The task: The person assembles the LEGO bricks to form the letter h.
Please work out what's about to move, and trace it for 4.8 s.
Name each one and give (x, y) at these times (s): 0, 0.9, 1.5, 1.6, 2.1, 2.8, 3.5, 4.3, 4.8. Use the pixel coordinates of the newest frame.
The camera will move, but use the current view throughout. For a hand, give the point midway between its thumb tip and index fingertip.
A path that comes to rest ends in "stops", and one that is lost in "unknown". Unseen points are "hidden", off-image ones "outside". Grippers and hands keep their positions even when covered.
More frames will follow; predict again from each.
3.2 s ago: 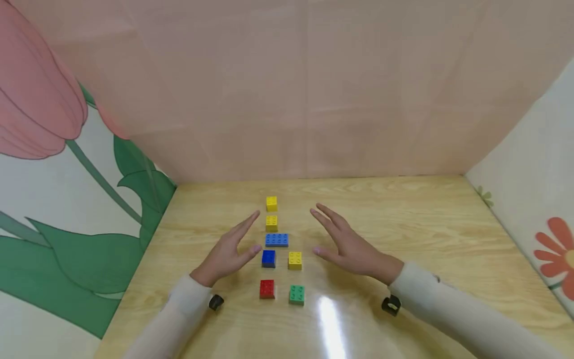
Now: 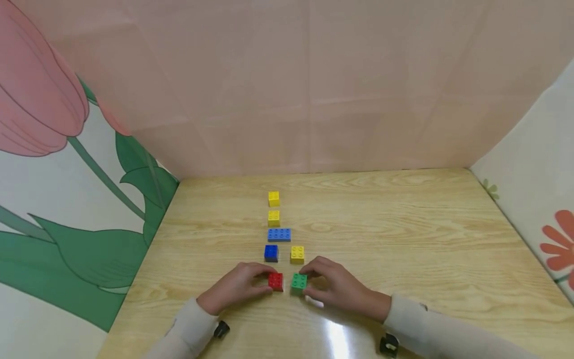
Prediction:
red square brick: (275, 282) (283, 282) (290, 289) (290, 289) (292, 291) hidden hidden hidden hidden
left hand: (286, 282) (295, 284) (301, 285) stops

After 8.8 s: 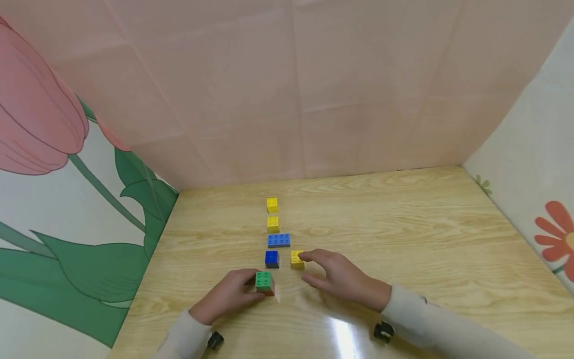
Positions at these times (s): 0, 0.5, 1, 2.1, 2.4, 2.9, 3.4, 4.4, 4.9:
red square brick: (270, 291) (257, 288) (250, 284) (238, 279) stops
green square brick: (264, 281) (249, 278) (241, 274) (230, 270) stops
left hand: (278, 289) (264, 286) (256, 283) (244, 278) (244, 278) (245, 275) (247, 258) (294, 251) (289, 252)
right hand: (311, 268) (313, 261) (314, 257) (312, 258) (312, 259) (313, 258) (315, 256) (322, 252) (322, 253)

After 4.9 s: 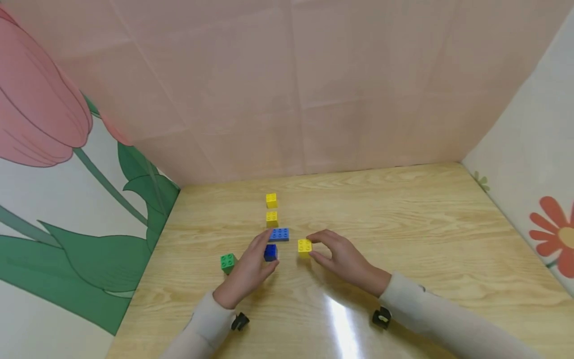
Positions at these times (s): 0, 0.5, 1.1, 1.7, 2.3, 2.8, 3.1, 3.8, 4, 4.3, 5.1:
dark blue square brick: (271, 252) (271, 252) (270, 253) (274, 258) (281, 261) (289, 260) (292, 261) (296, 261) stops
left hand: (287, 245) (278, 247) (278, 251) (282, 257) (289, 260) (299, 259) (303, 259) (307, 256) stops

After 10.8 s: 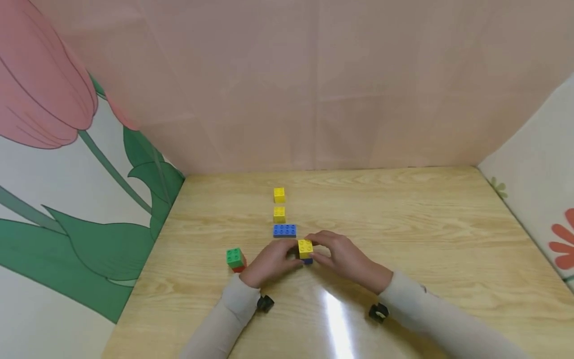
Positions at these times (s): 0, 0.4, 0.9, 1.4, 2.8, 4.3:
left hand: (316, 255) (316, 255) (317, 257) (301, 238) (244, 245) (248, 252)
right hand: (317, 248) (317, 248) (318, 248) (319, 242) (314, 215) (304, 230)

